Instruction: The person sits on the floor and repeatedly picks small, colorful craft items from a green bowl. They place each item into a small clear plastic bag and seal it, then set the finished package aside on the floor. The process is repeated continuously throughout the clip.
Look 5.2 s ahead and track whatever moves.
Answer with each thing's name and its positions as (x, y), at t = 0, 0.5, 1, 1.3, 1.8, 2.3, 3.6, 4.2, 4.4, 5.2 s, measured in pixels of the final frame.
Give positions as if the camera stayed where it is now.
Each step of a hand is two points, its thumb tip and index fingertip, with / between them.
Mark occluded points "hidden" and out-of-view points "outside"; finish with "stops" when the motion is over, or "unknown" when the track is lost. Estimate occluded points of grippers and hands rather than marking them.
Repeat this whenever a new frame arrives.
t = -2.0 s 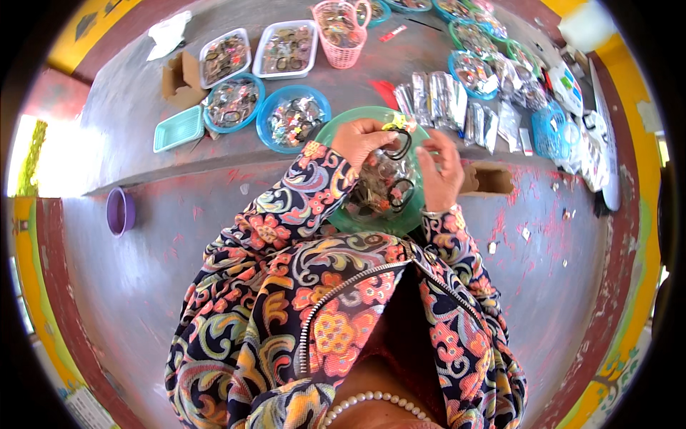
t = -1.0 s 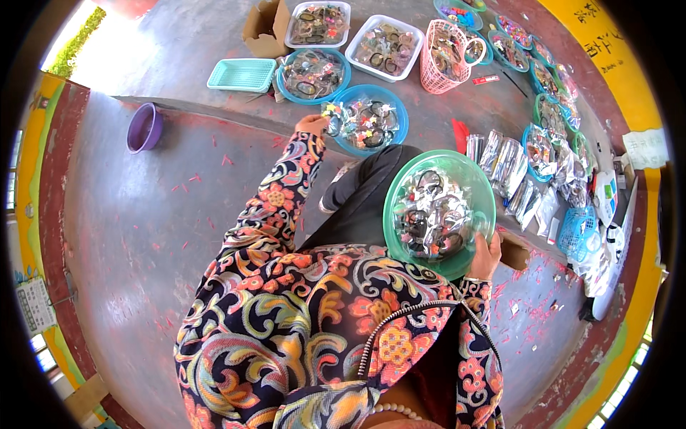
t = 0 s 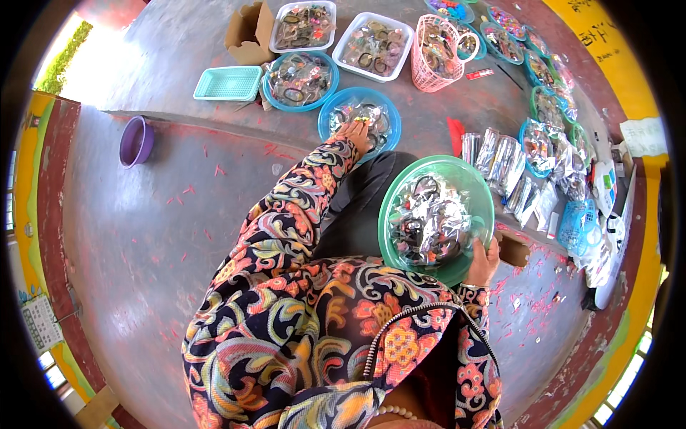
bagged black hair tie with red bead: hidden hidden hidden hidden (418, 192) (476, 187) (464, 225) stops
left hand: (369, 141)/(366, 122) (378, 127)/(375, 120) (419, 194)/(438, 188) (413, 193)/(442, 184) (419, 183)/(424, 179) (461, 178)/(460, 177) (469, 201)/(470, 203) (469, 212)/(470, 213) stops
right hand: (478, 240)/(481, 231) (477, 238)/(478, 229) (481, 224)/(486, 213) (482, 215)/(487, 204) (478, 215)/(482, 203) (478, 215)/(490, 201) (485, 219)/(482, 214) (488, 219)/(486, 214) (484, 218)/(482, 213) (481, 220)/(479, 217)

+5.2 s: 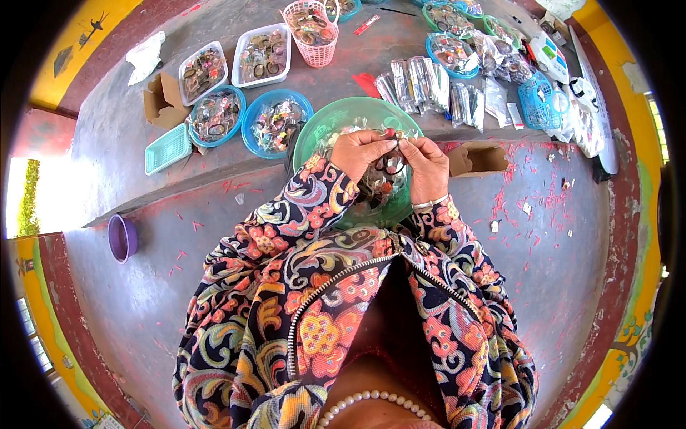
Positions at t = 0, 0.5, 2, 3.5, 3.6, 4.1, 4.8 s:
green plastic bowl: (359, 163) (359, 163) (359, 163) (372, 168) (371, 167) (366, 163) (362, 162)
bagged black hair tie with red bead: (393, 154) (393, 159) (402, 139) (287, 134) hidden hidden hidden
left hand: (388, 144)/(392, 143) (390, 139)/(396, 143) (396, 150)/(398, 158) (297, 144)/(297, 145) (293, 137)/(292, 138) (355, 175)/(360, 157) (377, 147)/(382, 140)
right hand: (406, 143)/(403, 143) (410, 141)/(405, 139) (436, 129)/(430, 126) (434, 161)/(434, 150) (433, 160)/(433, 149) (422, 159)/(424, 146) (415, 156)/(418, 144)

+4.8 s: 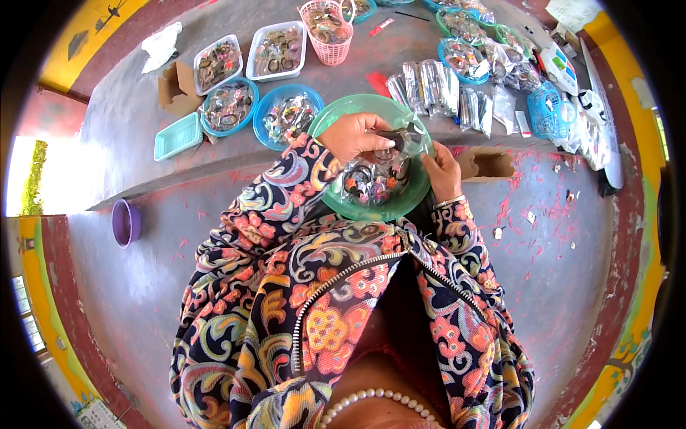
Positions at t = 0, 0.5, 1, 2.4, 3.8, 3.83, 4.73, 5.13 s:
bagged hair tie with dark bow: (401, 140) (399, 149) (393, 129) (395, 134) (405, 144) stops
left hand: (388, 143)/(393, 136) (391, 134)/(401, 140) (383, 121)/(396, 130) (382, 128)/(384, 133) (398, 149)/(402, 147) stops
right hand: (424, 156)/(427, 144) (417, 155)/(413, 131) (398, 146)/(393, 142) (410, 153)/(409, 127) (426, 138)/(421, 133) (425, 138)/(421, 132) (419, 139)/(418, 136) (417, 138)/(414, 134)

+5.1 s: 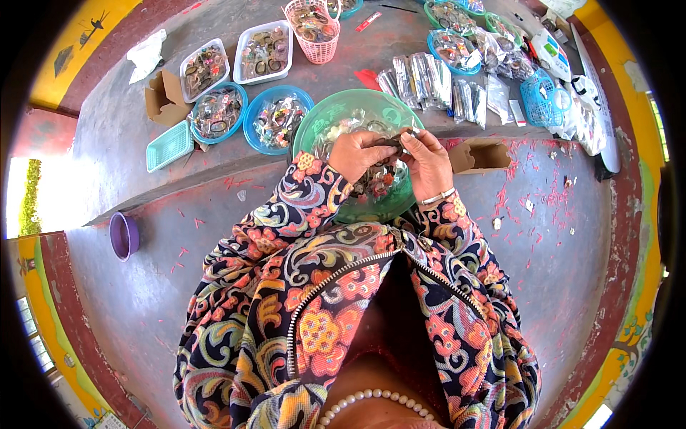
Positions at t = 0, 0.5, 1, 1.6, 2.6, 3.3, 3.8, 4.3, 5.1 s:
green plastic bowl: (359, 157) (359, 157) (359, 157) (359, 157) (371, 157) (375, 160) (374, 161) (374, 161) (358, 159)
bagged hair tie with dark bow: (393, 143) (392, 144) (393, 138) (395, 143) (342, 91) (270, 146) (271, 136) hidden hidden
left hand: (391, 152)/(392, 148) (391, 154)/(393, 146) (385, 144)/(389, 140) (390, 149)/(391, 144) (332, 107)/(333, 94) (260, 141)/(262, 145) (274, 137)/(268, 132) (275, 128)/(268, 126) (367, 144)/(367, 129)
right hand: (409, 136)/(406, 132) (406, 136)/(404, 134) (411, 137)/(408, 136) (414, 135)/(411, 131) (427, 153)/(430, 142) (431, 158)/(433, 147) (431, 158)/(432, 147) (427, 160)/(430, 148) (416, 154)/(418, 139)

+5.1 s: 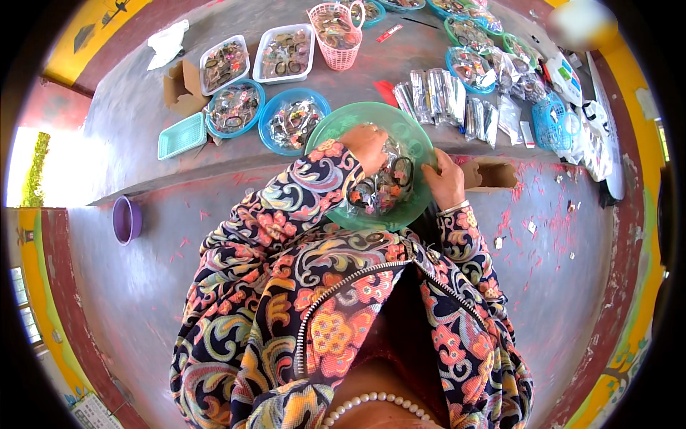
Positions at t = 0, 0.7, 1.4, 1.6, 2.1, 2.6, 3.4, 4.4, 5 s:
bagged pink hair tie: hidden (386, 144) (390, 140) (398, 153) (408, 144) (411, 143) (418, 133) (404, 138) (414, 136)
left hand: (380, 152)/(382, 137) (383, 154)/(386, 132) (380, 126)/(386, 125) (392, 137)/(400, 136) (399, 137)/(403, 137) (401, 143)/(406, 144) (396, 139)/(402, 134) (398, 151)/(401, 150) (395, 147)/(399, 149)
right hand: (426, 167)/(429, 152) (426, 166)/(430, 151) (426, 159)/(435, 129) (413, 160)/(414, 142) (415, 148)/(411, 144) (420, 147)/(416, 142) (430, 146)/(425, 143) (418, 150)/(414, 150) (429, 144)/(423, 146)

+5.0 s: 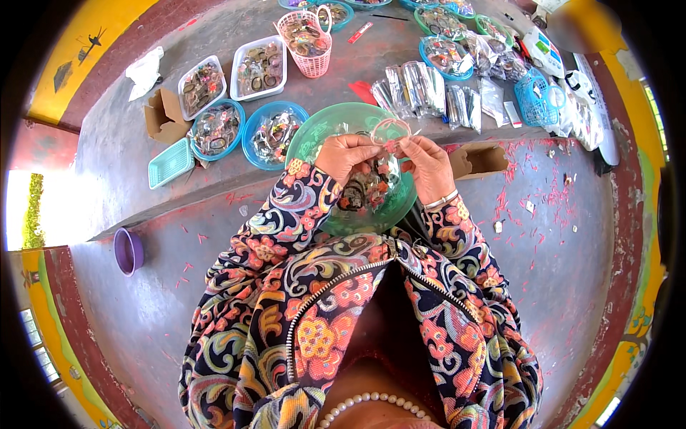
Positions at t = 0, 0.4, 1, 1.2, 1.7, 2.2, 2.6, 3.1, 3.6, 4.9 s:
bagged pink hair tie: (391, 135) (391, 137) (388, 131) (388, 132) (385, 137) (380, 136) (378, 136) (379, 144) (386, 147) (270, 143)
left hand: (374, 149)/(379, 150) (373, 146)/(380, 148) (366, 137)/(371, 141) (368, 140)/(374, 138) (379, 155)/(380, 140) (375, 159)/(376, 147) (377, 154)/(378, 145) (378, 163)/(385, 149) (381, 158)/(384, 154) (271, 150)/(266, 153)
right hand: (407, 141)/(401, 144) (411, 141)/(403, 142) (398, 149)/(394, 149) (396, 150)/(393, 150) (392, 155)/(392, 158) (387, 158)/(388, 161) (389, 158)/(389, 162) (394, 148)/(391, 150) (403, 144)/(401, 142) (422, 162)/(420, 150)

